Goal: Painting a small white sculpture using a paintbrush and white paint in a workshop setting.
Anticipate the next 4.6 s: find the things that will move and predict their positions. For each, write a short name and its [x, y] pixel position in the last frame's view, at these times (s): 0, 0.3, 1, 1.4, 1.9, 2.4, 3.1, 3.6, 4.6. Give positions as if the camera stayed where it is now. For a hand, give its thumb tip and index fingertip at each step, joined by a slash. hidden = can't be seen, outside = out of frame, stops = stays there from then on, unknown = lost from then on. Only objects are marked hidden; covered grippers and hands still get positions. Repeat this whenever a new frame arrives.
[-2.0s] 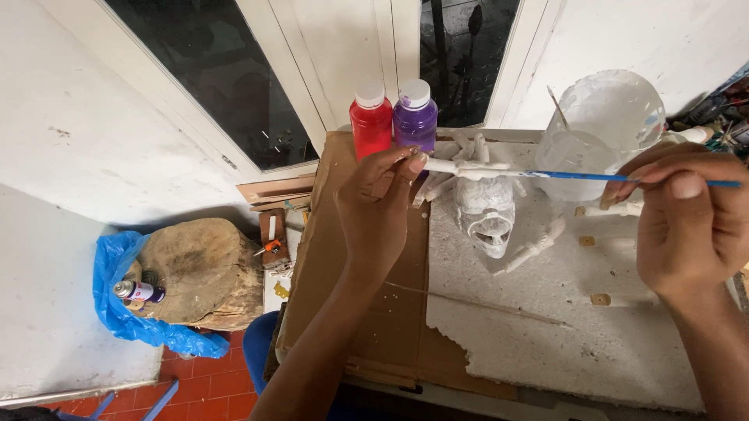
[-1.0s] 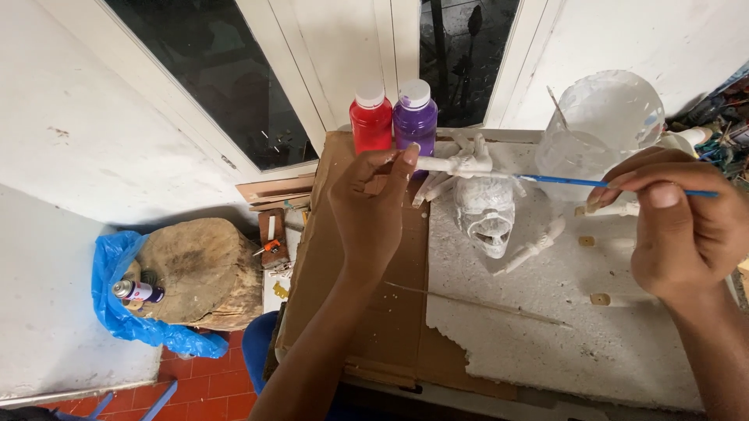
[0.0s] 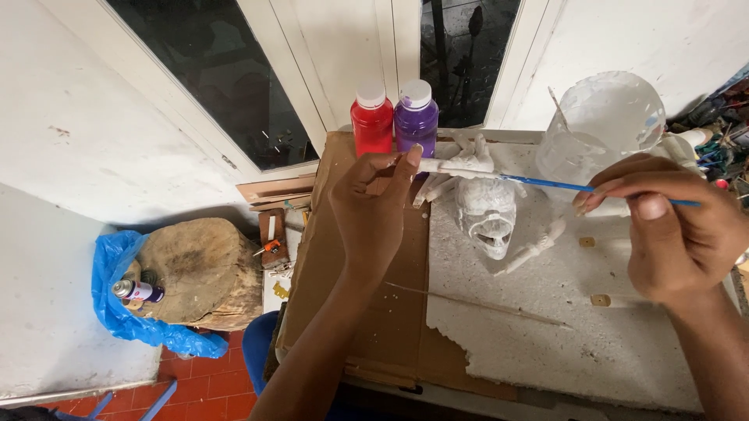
blue-handled paintbrush: [573, 187] [568, 185] [610, 170] [598, 182] [589, 188] [605, 172] [624, 174] [624, 170] [602, 181]
small white sculpture limb: [453, 167] [453, 167] [462, 167] [465, 171] [471, 176] [471, 174] [462, 168] [454, 162] [440, 166]
left hand: [416, 155]/[408, 172] [416, 154]/[408, 171] [421, 159]/[418, 154] [425, 164]/[420, 155] [432, 169]/[430, 154] [428, 168]/[431, 153] [419, 164]/[418, 148] [408, 159]/[409, 149] [401, 156]/[397, 156]
right hand: [647, 193]/[609, 191] [627, 190]/[595, 190] [698, 175]/[666, 178] [675, 182]/[645, 182] [663, 187]/[634, 191] [697, 182]/[666, 180] [711, 165]/[683, 175] [715, 164]/[675, 176] [678, 185]/[647, 184]

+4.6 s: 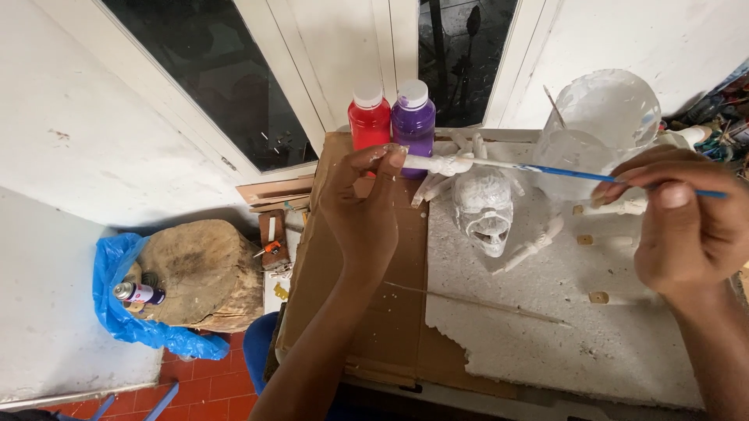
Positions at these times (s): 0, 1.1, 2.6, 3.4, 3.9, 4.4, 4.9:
blue-handled paintbrush: [594, 177] [557, 192] [554, 195] [559, 183] [653, 127] [686, 141] [670, 139]
right hand: [669, 180]/[639, 179] [611, 199]/[587, 194] [608, 205]/[579, 200] [616, 186]/[592, 185] outside/[729, 166] outside/[724, 166] [729, 127]/[699, 132]

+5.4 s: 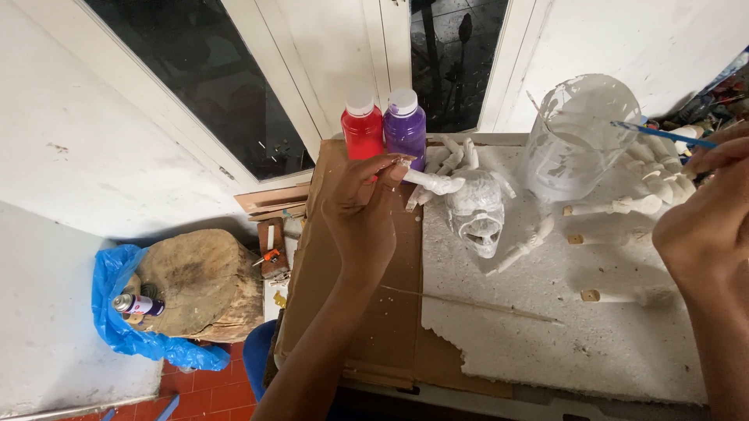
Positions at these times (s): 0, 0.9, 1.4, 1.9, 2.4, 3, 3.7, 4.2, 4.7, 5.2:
blue-handled paintbrush: [665, 134] [609, 157] [595, 163] [581, 168] [572, 166] [572, 167] [574, 167] [573, 167] [561, 166] [580, 169]
small white sculpture limb: [429, 181] [431, 175] [430, 167] [438, 162] [441, 163] [446, 165] stops
left hand: [400, 167]/[399, 161] [404, 166]/[400, 155] [397, 160]/[391, 149] [395, 164]/[390, 148] [399, 165]/[397, 148] [403, 168]/[401, 153] [403, 164]/[398, 145] [403, 166]/[398, 146] [409, 167]/[401, 149] [408, 168]/[401, 154]
right hand: [741, 147]/[708, 170] [721, 153]/[697, 163] [694, 150]/[665, 163] [668, 164]/[641, 167] [654, 165]/[629, 168] [653, 166]/[628, 169] [654, 166]/[629, 169] [653, 166]/[628, 167] [642, 170]/[615, 168] [664, 165]/[639, 168]

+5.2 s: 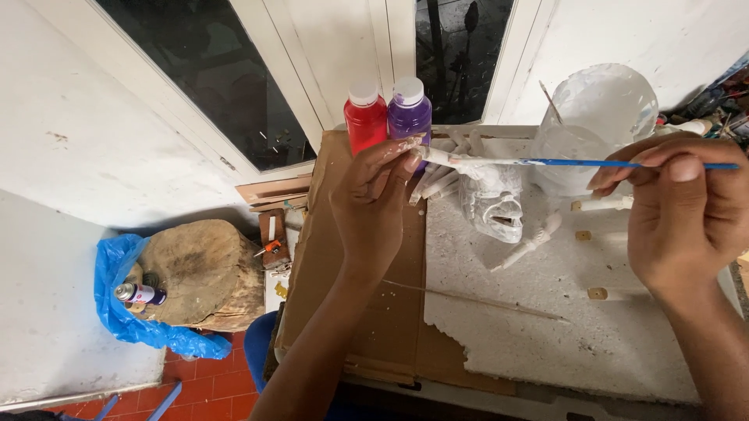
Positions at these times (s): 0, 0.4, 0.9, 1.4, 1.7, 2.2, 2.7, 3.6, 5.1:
blue-handled paintbrush: [592, 164] [584, 167] [591, 167] [574, 170] [578, 172] [604, 173] [608, 174] [615, 185] [649, 151]
small white sculpture limb: [454, 163] [449, 162] [448, 164] [447, 173] [445, 174] [447, 175] [448, 175] [445, 170] [495, 182]
left hand: [412, 161]/[405, 146] [410, 159]/[404, 144] [407, 158]/[403, 143] [406, 159]/[402, 143] [405, 159]/[401, 145] [406, 159]/[401, 144] [408, 159]/[401, 144] [404, 157]/[397, 147] [453, 181]/[449, 173]
right hand: [683, 160]/[655, 164] [666, 162]/[642, 167] [678, 161]/[650, 166] [648, 168]/[616, 166] [662, 172]/[630, 168] [702, 159]/[664, 171] [704, 163]/[671, 175] [702, 166]/[664, 183] outside/[739, 151]

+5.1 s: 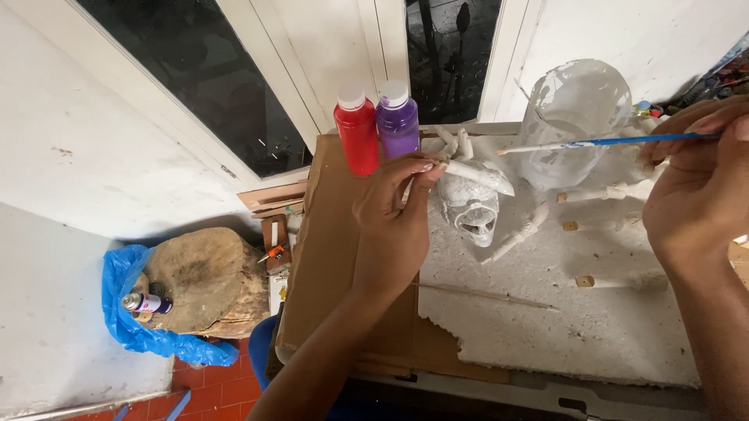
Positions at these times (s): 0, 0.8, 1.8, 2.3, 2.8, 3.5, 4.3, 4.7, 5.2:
blue-handled paintbrush: [620, 140] [638, 153] [633, 150] [638, 149] [635, 151] [626, 166] [556, 202] [569, 201] [567, 199]
small white sculpture limb: [476, 175] [512, 191] [519, 200] [517, 213] [499, 230] stops
left hand: [434, 175]/[429, 167] [486, 191]/[498, 189] [501, 203]/[509, 206] [514, 226]/[509, 241] [493, 270]/[518, 247] [485, 257]/[524, 212] [489, 223]/[490, 199] [468, 205]/[479, 190] [469, 204]/[478, 187]
right hand: [739, 119]/[703, 136] [721, 121]/[696, 141] [713, 115]/[693, 137] [721, 115]/[696, 135] [712, 118]/[692, 138] [710, 111]/[685, 142] [578, 161]/[569, 193] [592, 160]/[589, 194] [591, 162]/[582, 188]

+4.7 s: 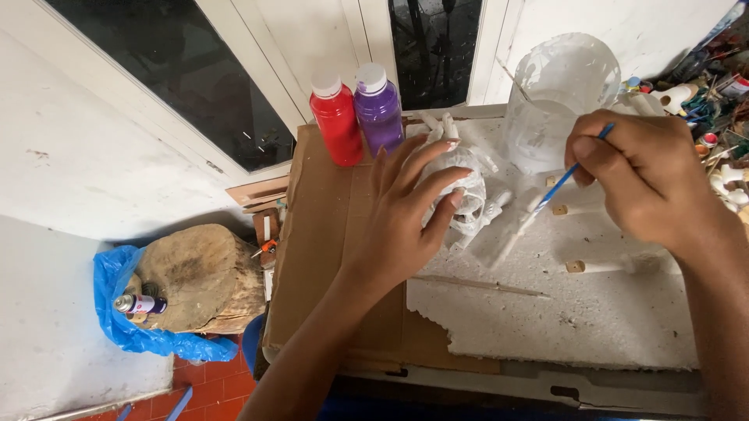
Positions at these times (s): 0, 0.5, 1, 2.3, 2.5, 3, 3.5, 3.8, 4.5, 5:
blue-handled paintbrush: [559, 184] [558, 182] [570, 170] outside outside outside outside outside [682, 41] [638, 72]
white sculpture limb with wooden end: [582, 207] [582, 207] [582, 207] [582, 207] [582, 207] [582, 207] [580, 205] [550, 191] [464, 158] [462, 140]
left hand: [454, 192]/[465, 176] [456, 191]/[464, 173] [456, 189]/[465, 170] [656, 203]/[663, 179] [648, 209]/[659, 187] [632, 215]/[630, 190] [589, 204]/[609, 191] [580, 194]/[585, 174] [443, 167]/[452, 152] [428, 148]/[432, 136]
right hand: [584, 139]/[581, 175] [582, 141]/[573, 169] [603, 133]/[588, 160] outside outside outside outside outside outside outside/[729, 41]

